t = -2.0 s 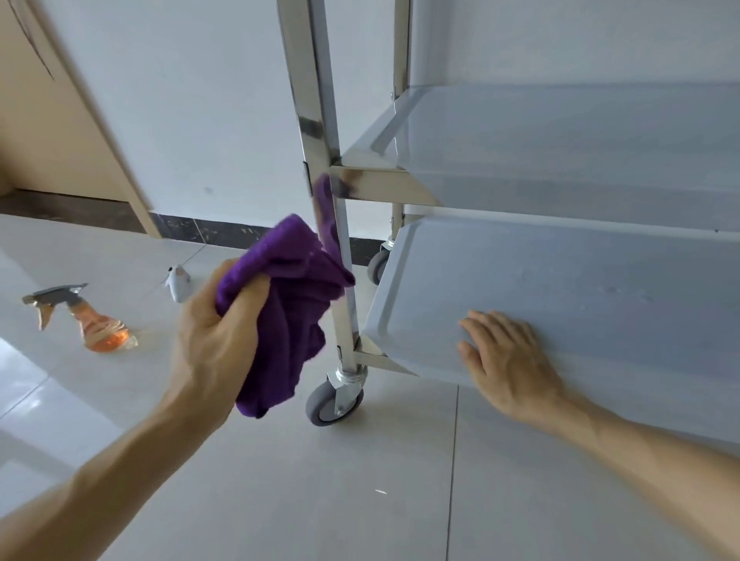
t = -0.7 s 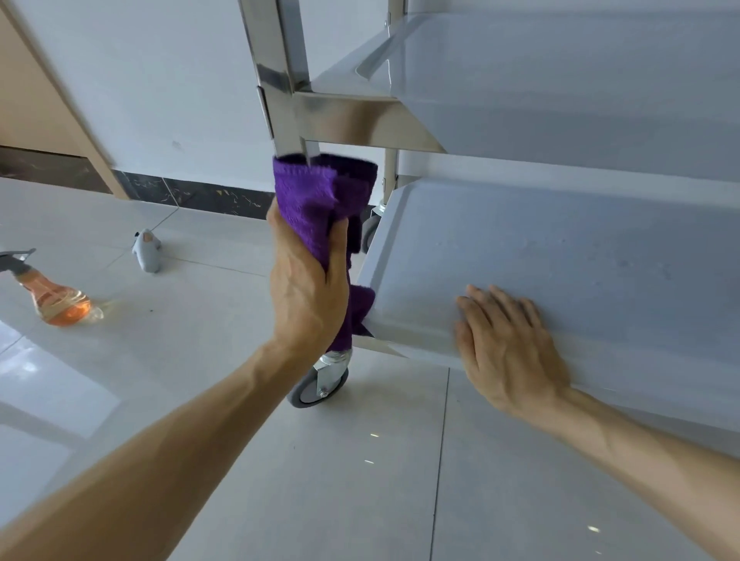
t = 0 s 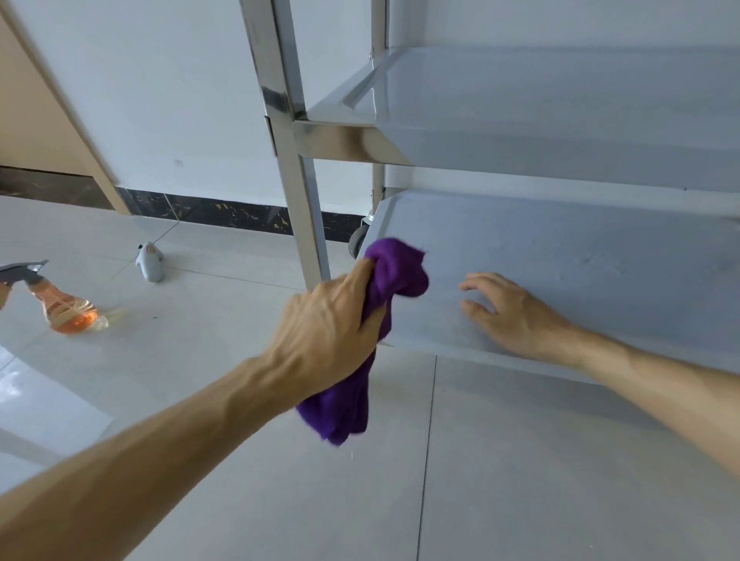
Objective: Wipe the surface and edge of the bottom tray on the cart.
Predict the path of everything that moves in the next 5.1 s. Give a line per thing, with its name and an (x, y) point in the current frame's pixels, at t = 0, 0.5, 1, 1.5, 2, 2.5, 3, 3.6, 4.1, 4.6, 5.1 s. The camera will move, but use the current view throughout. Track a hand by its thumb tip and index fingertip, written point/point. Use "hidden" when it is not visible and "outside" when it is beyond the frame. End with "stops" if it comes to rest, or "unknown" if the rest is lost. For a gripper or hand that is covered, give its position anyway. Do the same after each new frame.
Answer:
purple cleaning cloth: (364, 335) (441, 278) (432, 247) (452, 257) (396, 235) (420, 225) (499, 295) (488, 293) (624, 291) (596, 344) (625, 348)
left hand: (377, 291)/(369, 286) (456, 295)/(442, 253) (456, 250)/(448, 240) (453, 262)/(458, 244) (410, 241)/(404, 229) (437, 232)/(435, 221) (496, 293)/(501, 268) (416, 281)/(419, 266) (417, 282)/(418, 265) (416, 286)/(418, 270) (486, 297)/(483, 270)
right hand: (463, 302)/(461, 287) (538, 315)/(542, 296) (539, 315)/(536, 298) (542, 315)/(535, 297) (527, 342)/(515, 308) (520, 364)/(506, 329) (548, 327)/(543, 332) (441, 285)/(443, 265) (563, 268)/(575, 260) (573, 353)/(553, 331) (570, 345)/(566, 318)

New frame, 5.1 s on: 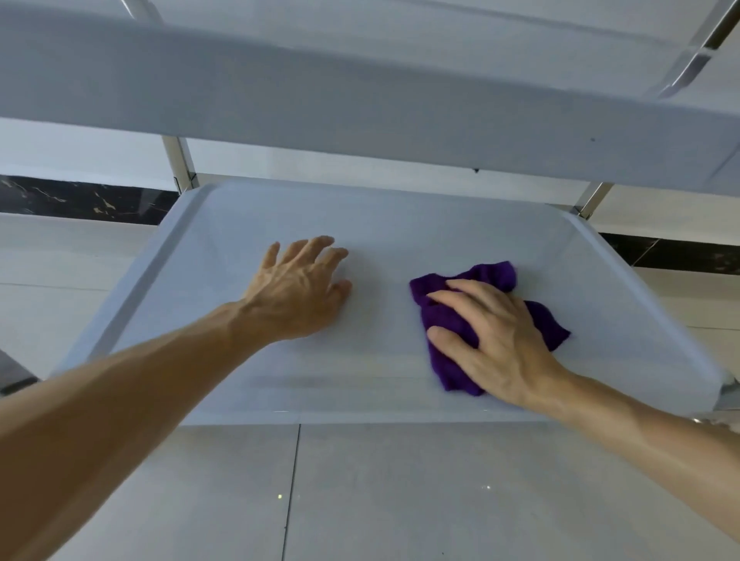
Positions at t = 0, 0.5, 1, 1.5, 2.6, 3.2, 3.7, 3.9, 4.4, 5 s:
purple cleaning cloth: (483, 324) (512, 238) (426, 214) (469, 260) (269, 271) (501, 322) (646, 332) (616, 301) (550, 230) (570, 253)
left hand: (345, 281)/(344, 250) (339, 276)/(344, 256) (334, 278)/(340, 256) (338, 281)/(342, 262) (156, 289)/(163, 268) (271, 297)/(273, 268) (509, 319)/(498, 284) (502, 318)/(489, 286) (494, 315)/(484, 283) (486, 309)/(481, 282)
right hand: (432, 328)/(430, 298) (475, 221)/(487, 218) (401, 208)/(407, 208) (438, 259)/(435, 241) (204, 277)/(213, 258) (477, 335)/(455, 303) (628, 315)/(618, 292) (601, 286)/(594, 266) (511, 212)/(512, 209) (560, 245)/(550, 235)

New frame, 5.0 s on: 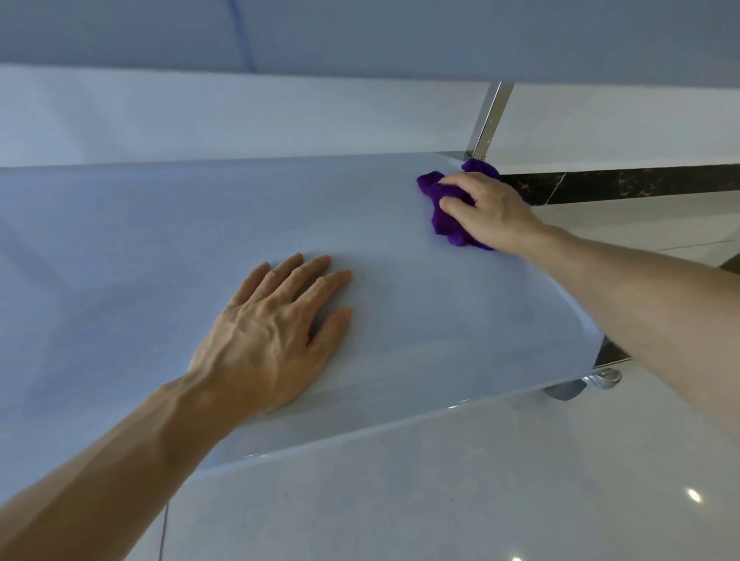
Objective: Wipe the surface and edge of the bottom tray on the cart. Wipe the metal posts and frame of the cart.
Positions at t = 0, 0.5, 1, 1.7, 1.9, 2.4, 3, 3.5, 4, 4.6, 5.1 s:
purple cleaning cloth: (460, 205) (478, 292) (461, 315) outside hidden hidden hidden hidden hidden hidden hidden
three-tier steel cart: (277, 174) (277, 174) (277, 174) (277, 174) (277, 174) (277, 174) outside (345, 30) hidden hidden hidden
left hand: (342, 299)/(346, 262) (333, 313)/(338, 270) (318, 309)/(326, 274) outside unknown
right hand: (447, 198)/(438, 187) (464, 308)/(435, 285) (424, 324)/(414, 291) outside/(736, 254) unknown

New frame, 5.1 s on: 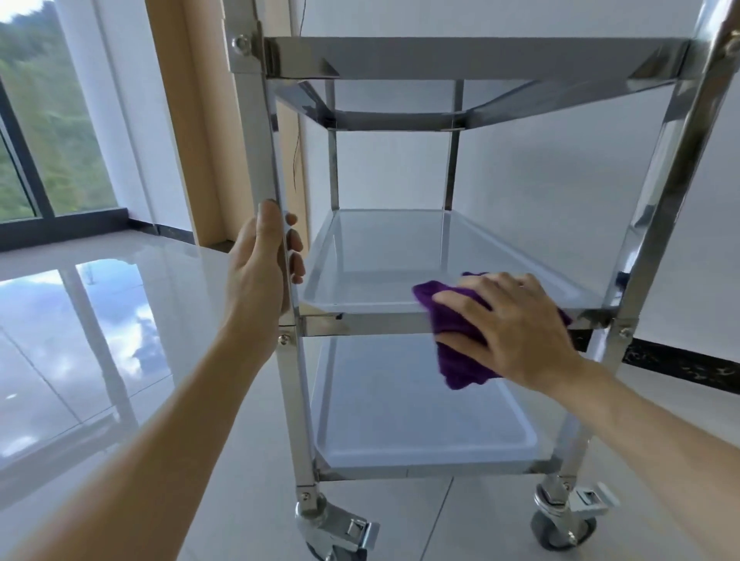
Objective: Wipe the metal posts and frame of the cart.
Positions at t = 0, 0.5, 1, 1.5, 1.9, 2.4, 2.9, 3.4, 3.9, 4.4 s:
purple cleaning cloth: (468, 330) (397, 341) (497, 332) (458, 277) (369, 50) (491, 100) (359, 122) (622, 96) outside outside
left hand: (267, 203)/(301, 224) (290, 200)/(318, 223) (305, 202)/(331, 224) (298, 144)/(308, 120) (275, 44)/(287, 17) (260, 54)/(265, 24) (264, 59)/(269, 9) (271, 57)/(279, 15) outside outside
right hand: (441, 325)/(447, 293) (366, 338)/(361, 299) (464, 324)/(475, 295) (441, 241)/(434, 217) outside (472, 52)/(482, 31) (302, 34)/(336, 27) (615, 25)/(602, 35) outside outside

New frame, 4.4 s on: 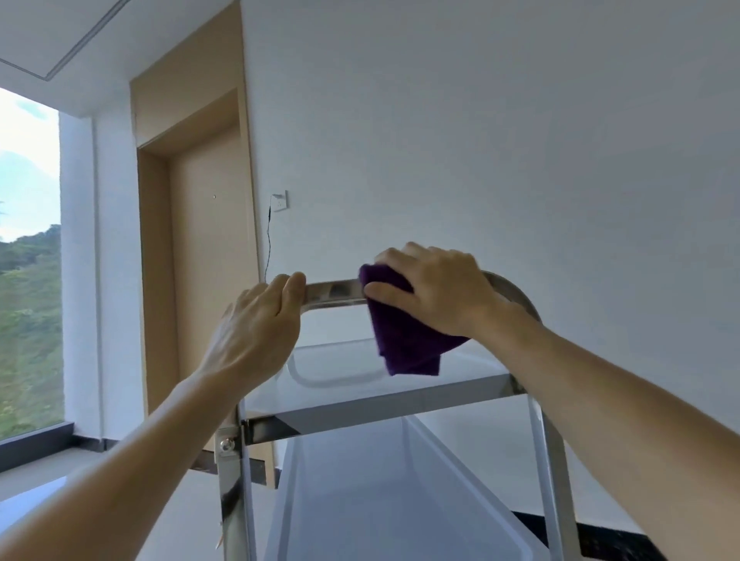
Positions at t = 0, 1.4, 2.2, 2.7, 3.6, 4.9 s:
purple cleaning cloth: (407, 320) (533, 512) outside outside outside outside
left hand: (296, 275)/(298, 309) (456, 404)/(454, 375) outside/(461, 551) outside outside outside
right hand: (370, 284)/(378, 266) (530, 464)/(544, 448) outside/(549, 558) outside outside outside

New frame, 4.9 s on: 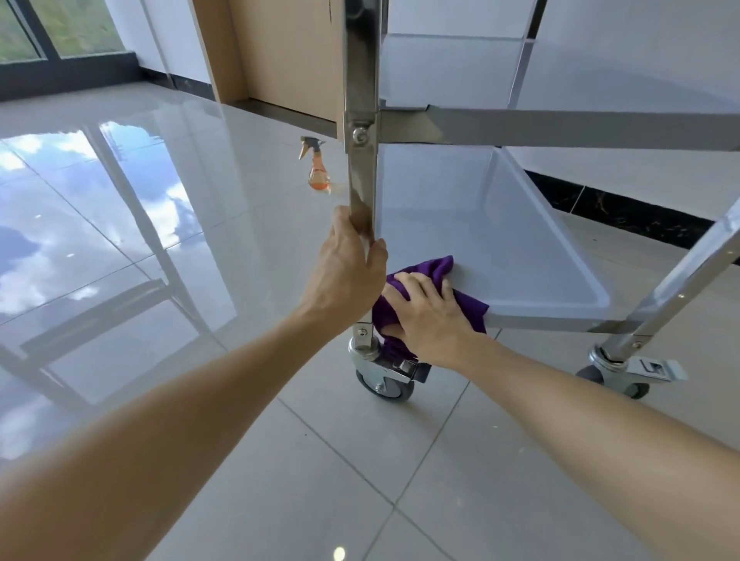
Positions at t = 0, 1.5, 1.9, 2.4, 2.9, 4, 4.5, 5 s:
purple cleaning cloth: (425, 310) (495, 319) (558, 320) (653, 398) outside (412, 137) (338, 144) (364, 149)
three-tier steel cart: (509, 104) (509, 104) (509, 104) (509, 104) (483, 86) (328, 86) (292, 96) (353, 99)
left hand: (377, 235)/(369, 225) (482, 204)/(450, 217) (550, 149)/(574, 97) outside outside outside/(202, 3) outside/(19, 1) outside
right hand: (385, 324)/(381, 284) (464, 329)/(460, 284) (552, 341)/(535, 287) (651, 392)/(608, 373) outside (408, 122)/(350, 71) (323, 142)/(316, 87) (354, 139)/(335, 81)

